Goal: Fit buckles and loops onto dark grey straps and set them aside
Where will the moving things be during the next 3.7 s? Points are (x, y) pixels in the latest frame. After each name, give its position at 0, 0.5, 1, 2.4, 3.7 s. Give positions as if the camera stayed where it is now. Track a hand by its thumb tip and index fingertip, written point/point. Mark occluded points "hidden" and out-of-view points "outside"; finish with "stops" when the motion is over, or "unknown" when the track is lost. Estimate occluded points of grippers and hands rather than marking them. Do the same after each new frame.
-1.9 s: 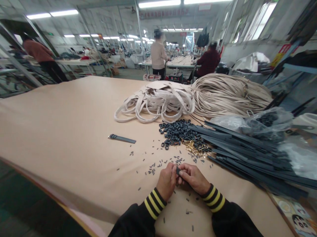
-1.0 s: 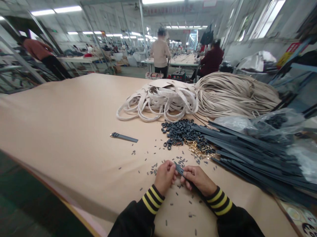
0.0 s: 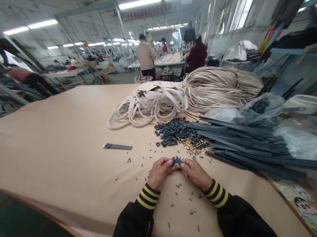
dark grey strap: (181, 165) (182, 171) (178, 170) (192, 167) (188, 173)
gold metal buckle: hidden hidden hidden (181, 164) (172, 160)
small dark grey loop: (174, 160) (179, 168) (176, 167) hidden hidden
left hand: (172, 161)/(172, 162) (178, 172)/(178, 169) (181, 167)/(177, 164) (183, 161)/(180, 167) (173, 159)/(173, 156)
right hand: (180, 164)/(183, 171) (181, 172)/(185, 179) (179, 166)/(179, 169) (183, 164)/(181, 166) (183, 168)/(181, 170)

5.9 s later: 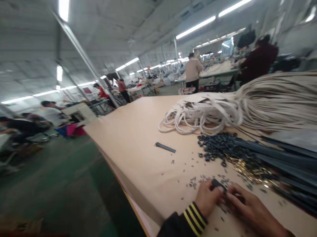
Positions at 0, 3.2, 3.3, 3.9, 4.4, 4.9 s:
dark grey strap: (225, 192) (229, 203) (227, 202) (224, 194) (228, 185) (227, 186)
small dark grey loop: hidden hidden hidden hidden (223, 161) (224, 184)
left hand: (225, 191)/(225, 194) (224, 198)/(218, 193) (224, 198)/(219, 193) (223, 186)/(220, 192) (218, 178)/(215, 185) (217, 179)/(216, 186)

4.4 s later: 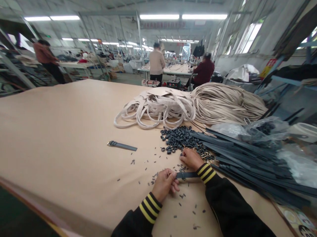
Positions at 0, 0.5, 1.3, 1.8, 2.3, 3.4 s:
dark grey strap: (186, 175) (185, 177) (184, 178) (192, 178) (191, 178) (189, 184)
small dark grey loop: (182, 153) (183, 175) (181, 177) (180, 180) hidden (184, 183)
left hand: (178, 172)/(175, 178) (178, 173)/(176, 179) (179, 176)/(177, 180) (178, 176)/(179, 183) (182, 180)/(180, 183) (183, 181)/(179, 183)
right hand: (182, 157)/(184, 158) (186, 176)/(184, 177) (183, 177)/(182, 178) (181, 180)/(180, 182) (184, 178)/(181, 182) (188, 188)/(188, 187)

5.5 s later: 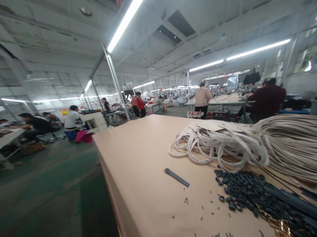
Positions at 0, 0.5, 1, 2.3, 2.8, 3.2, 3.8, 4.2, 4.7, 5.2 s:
dark grey strap: hidden outside (167, 173) (166, 177) stops
gold metal buckle: hidden (171, 170) (169, 166) (161, 165) stops

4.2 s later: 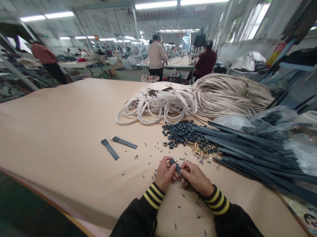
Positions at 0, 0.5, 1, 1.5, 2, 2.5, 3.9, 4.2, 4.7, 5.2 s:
dark grey strap: (186, 176) (184, 174) (189, 171) (188, 165) (188, 171) (183, 168) (200, 162) (199, 164) (197, 164) (195, 165)
small dark grey loop: hidden hidden (171, 146) (179, 158) (185, 167) (180, 165) hidden hidden hidden hidden
left hand: (176, 164)/(173, 161) (180, 170)/(182, 170) (171, 150)/(173, 147) (179, 157)/(177, 160) (185, 169)/(181, 167) (184, 164)/(180, 164) (192, 159)/(190, 161) (190, 161)/(187, 162) (190, 163)/(187, 163) (187, 163)/(186, 161)
right hand: (179, 170)/(180, 172) (179, 171)/(181, 173) (182, 167)/(184, 173) (186, 161)/(188, 169) (188, 171)/(191, 178) (183, 166)/(183, 168) (193, 159)/(194, 163) (191, 164)/(190, 166) (189, 164)/(189, 166) (190, 165)/(191, 167)

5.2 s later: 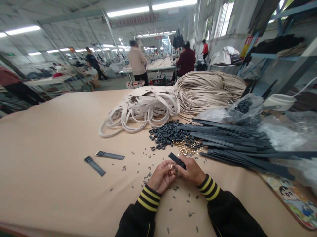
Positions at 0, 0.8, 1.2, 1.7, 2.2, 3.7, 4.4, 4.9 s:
dark grey strap: (183, 165) (182, 165) (180, 164) (182, 174) (177, 167) (172, 167) (174, 168) (176, 174)
gold metal buckle: (172, 167) (172, 167) (172, 163) (167, 161) (173, 169) (173, 171) (172, 172) hidden
left hand: (173, 165)/(173, 163) (171, 165)/(169, 165) (171, 164)/(171, 164) (166, 159)/(166, 159) (174, 165)/(170, 164) unknown
right hand: (177, 166)/(179, 167) (175, 166)/(176, 167) (177, 163)/(177, 162) (176, 169)/(174, 170) (173, 169)/(176, 169) (174, 169)/(177, 167) (174, 172)/(175, 172) (177, 177)/(179, 176)

